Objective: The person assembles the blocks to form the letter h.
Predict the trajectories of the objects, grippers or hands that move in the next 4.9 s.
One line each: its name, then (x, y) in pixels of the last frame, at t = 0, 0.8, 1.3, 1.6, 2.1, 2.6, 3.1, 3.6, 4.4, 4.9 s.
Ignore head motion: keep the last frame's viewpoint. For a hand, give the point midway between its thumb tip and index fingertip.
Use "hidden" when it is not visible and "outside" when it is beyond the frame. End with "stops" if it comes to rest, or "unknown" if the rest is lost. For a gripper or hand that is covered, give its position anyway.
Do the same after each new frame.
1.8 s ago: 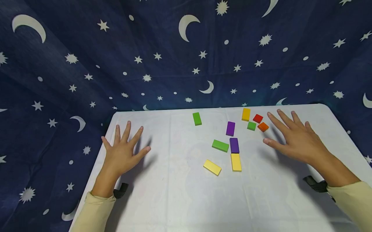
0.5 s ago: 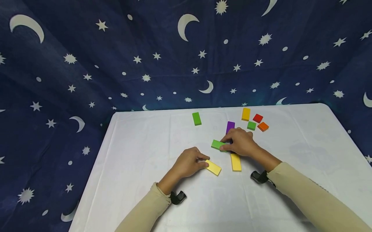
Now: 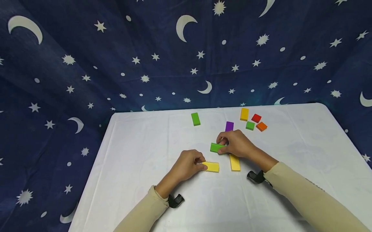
yellow rectangular block: (210, 167) (196, 159) stops
green rectangular block: (218, 148) (205, 141) (198, 142) (197, 142) (198, 143) stops
left hand: (207, 167) (197, 157) (197, 162) (197, 161) (195, 160) (195, 159) (196, 159) (196, 159) (196, 159) (194, 155)
right hand: (219, 149) (204, 138) (198, 140) (199, 141) (200, 142) (199, 143) (200, 144) (199, 145) (200, 145) (200, 139)

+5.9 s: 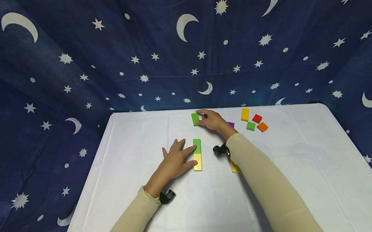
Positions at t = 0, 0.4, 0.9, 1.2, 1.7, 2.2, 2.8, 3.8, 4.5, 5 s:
green rectangular block: (195, 119) (196, 119) (198, 120) (198, 120) (198, 121) (198, 121) (198, 122) (199, 130) stops
right hand: (198, 117) (199, 118) (200, 120) (200, 120) (200, 120) (200, 120) (200, 121) (201, 127) stops

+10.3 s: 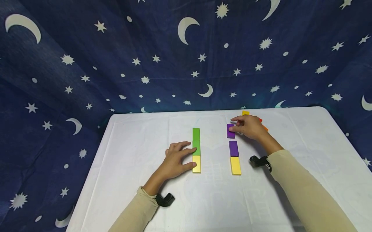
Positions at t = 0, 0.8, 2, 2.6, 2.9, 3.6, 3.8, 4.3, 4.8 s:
purple rectangular block: (231, 131) (230, 131) (224, 126) (208, 122) (204, 120) (199, 120) (198, 121) stops
right hand: (232, 125) (233, 128) (226, 122) (210, 119) (207, 117) (202, 117) (201, 118) stops

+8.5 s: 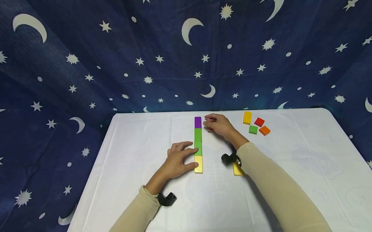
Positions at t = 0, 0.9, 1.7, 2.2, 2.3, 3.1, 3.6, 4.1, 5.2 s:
yellow rectangular block: (237, 169) (237, 169) (238, 166) (239, 166) (239, 166) (233, 165) (230, 163) (233, 163) (234, 164)
right hand: (205, 121) (227, 139) (235, 164) (237, 164) (236, 164) (232, 161) (229, 160) (234, 159) (234, 161)

